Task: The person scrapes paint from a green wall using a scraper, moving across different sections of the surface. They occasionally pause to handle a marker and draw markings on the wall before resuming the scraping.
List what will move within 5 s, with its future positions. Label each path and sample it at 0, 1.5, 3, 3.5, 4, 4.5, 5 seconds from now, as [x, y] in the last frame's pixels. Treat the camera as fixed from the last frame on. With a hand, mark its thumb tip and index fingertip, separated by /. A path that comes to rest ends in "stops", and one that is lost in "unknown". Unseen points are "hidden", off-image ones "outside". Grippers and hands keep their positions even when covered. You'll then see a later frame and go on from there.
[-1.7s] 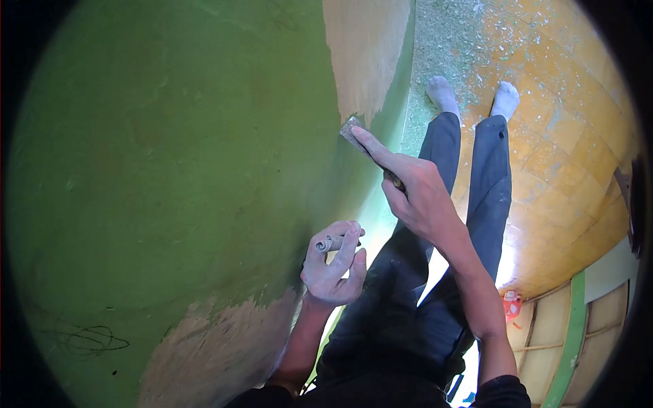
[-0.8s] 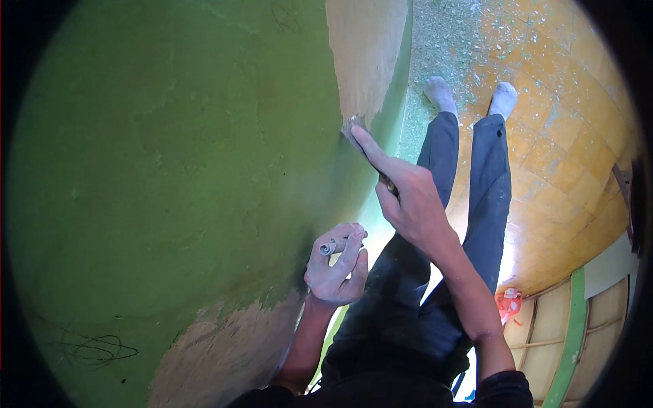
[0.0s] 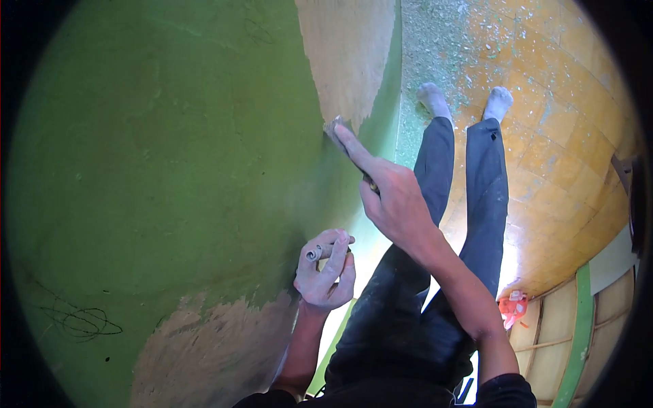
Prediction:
metal paint scraper with dark handle: [359, 169] [352, 136] [340, 43] outside hidden outside hidden
right hand: [372, 181]/[342, 121] [372, 153]/[330, 85] [372, 67]/outside [349, 1]/outside unknown

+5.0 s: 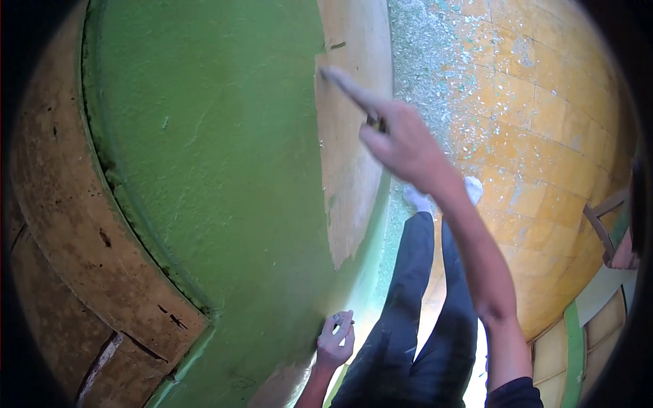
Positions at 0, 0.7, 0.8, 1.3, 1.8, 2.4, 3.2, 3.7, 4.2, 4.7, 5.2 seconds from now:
metal paint scraper with dark handle: [365, 111] [383, 64] [414, 115] [392, 78] [380, 48] [374, 41] [377, 27] [377, 56] outside outside outside
small gray marker-like tool: [341, 320] [338, 322] [339, 323] [355, 309] [339, 287] [342, 283] [342, 280] [341, 278] stops
left hand: [350, 327]/[350, 311] [348, 330]/[349, 315] [348, 331]/[350, 317] [372, 321]/[372, 292] [351, 301]/[358, 267] [354, 296]/[363, 262] [356, 295]/[364, 260] [354, 291]/[363, 255] stops
right hand: [377, 125]/[339, 67] [384, 83]/[357, 18] [411, 135]/[393, 70] [393, 103]/[349, 14] [396, 73]/[344, 9] [395, 78]/[340, 5] [389, 51]/outside [389, 71]/[335, 2] [390, 12]/outside outside [380, 18]/outside

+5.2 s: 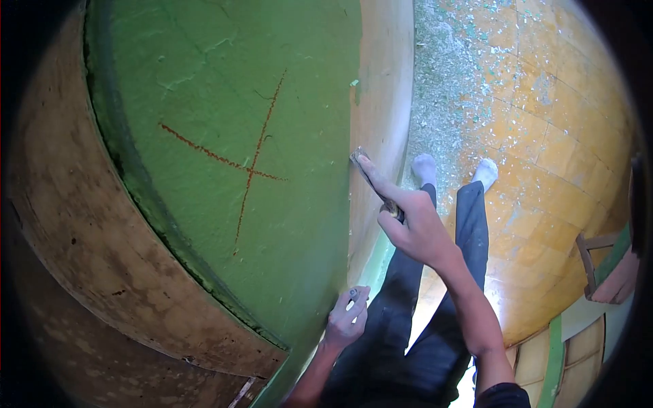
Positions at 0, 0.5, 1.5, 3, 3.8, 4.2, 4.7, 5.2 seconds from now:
metal paint scraper with dark handle: [383, 199] [387, 134] [395, 83] [388, 149] [392, 14] [396, 36] [488, 38] [527, 363]
right hand: [393, 199]/[359, 139] [395, 151]/[367, 84] [402, 117]/[369, 49] [396, 152]/[361, 87] [406, 57]/outside [408, 74]/[365, 11] [473, 22]/outside [527, 357]/[539, 348]

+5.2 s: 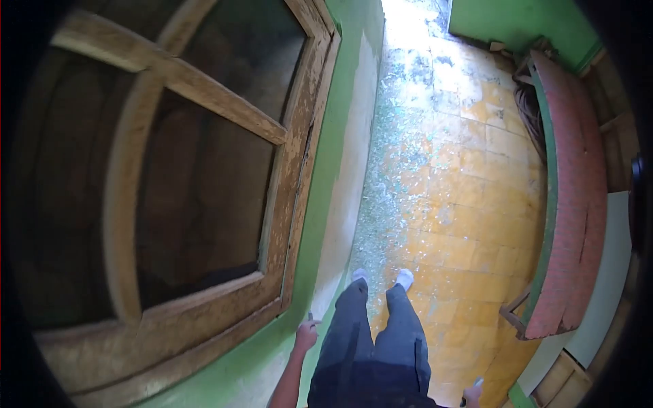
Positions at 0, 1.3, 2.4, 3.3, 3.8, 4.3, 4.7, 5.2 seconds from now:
metal paint scraper with dark handle: [472, 391] [348, 198] [346, 189] [346, 196] [344, 186] [345, 195] [347, 173] [346, 184]
small gray marker-like tool: [311, 319] [331, 235] stops
left hand: [312, 328]/[319, 322] [336, 234]/[334, 232] stops
right hand: [469, 386]/[479, 377] [348, 206]/[342, 185] [348, 197]/[343, 175] [349, 204]/[341, 180] [347, 193]/[341, 172] [349, 197]/[340, 177] [349, 183]/[342, 164] [349, 190]/[343, 168]

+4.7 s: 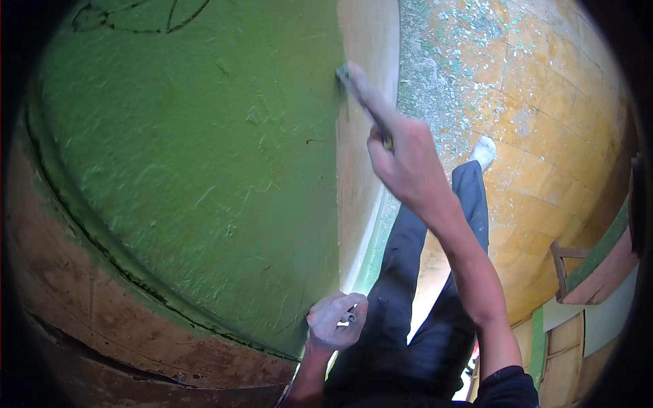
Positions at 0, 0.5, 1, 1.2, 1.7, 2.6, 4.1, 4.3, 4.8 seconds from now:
metal paint scraper with dark handle: [375, 122] [375, 162] [374, 184] [375, 131] [376, 113] [376, 100] [381, 84] [382, 137] [382, 81]
right hand: [383, 157]/[355, 91] [385, 171]/[359, 110] [387, 184]/[355, 123] [392, 167]/[358, 102] [390, 136]/[358, 67] [386, 112]/[355, 39] [397, 107]/[355, 26] [396, 147]/[353, 71] [399, 105]/[359, 37]

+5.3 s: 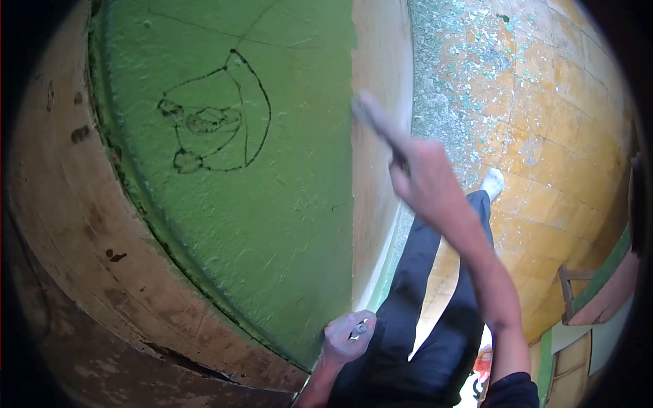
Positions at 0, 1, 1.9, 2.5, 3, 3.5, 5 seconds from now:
metal paint scraper with dark handle: [390, 146] [397, 52] [560, 330] [498, 95] [399, 77] [391, 51] [386, 5]
small gray marker-like tool: [359, 329] [360, 326] [369, 313] [336, 282] [343, 292] [344, 292] [343, 283]
left hand: [371, 317]/[369, 314] [373, 316]/[372, 314] [376, 315]/[374, 302] [364, 268]/[368, 266] [361, 241]/[371, 242] [365, 240]/[370, 242] [368, 229]/[376, 235]
right hand: [402, 156]/[370, 94] [411, 70]/[364, 7] [562, 323]/[568, 308] [468, 83]/[457, 22] [408, 96]/[372, 37] [404, 70]/[372, 17] [405, 24]/outside

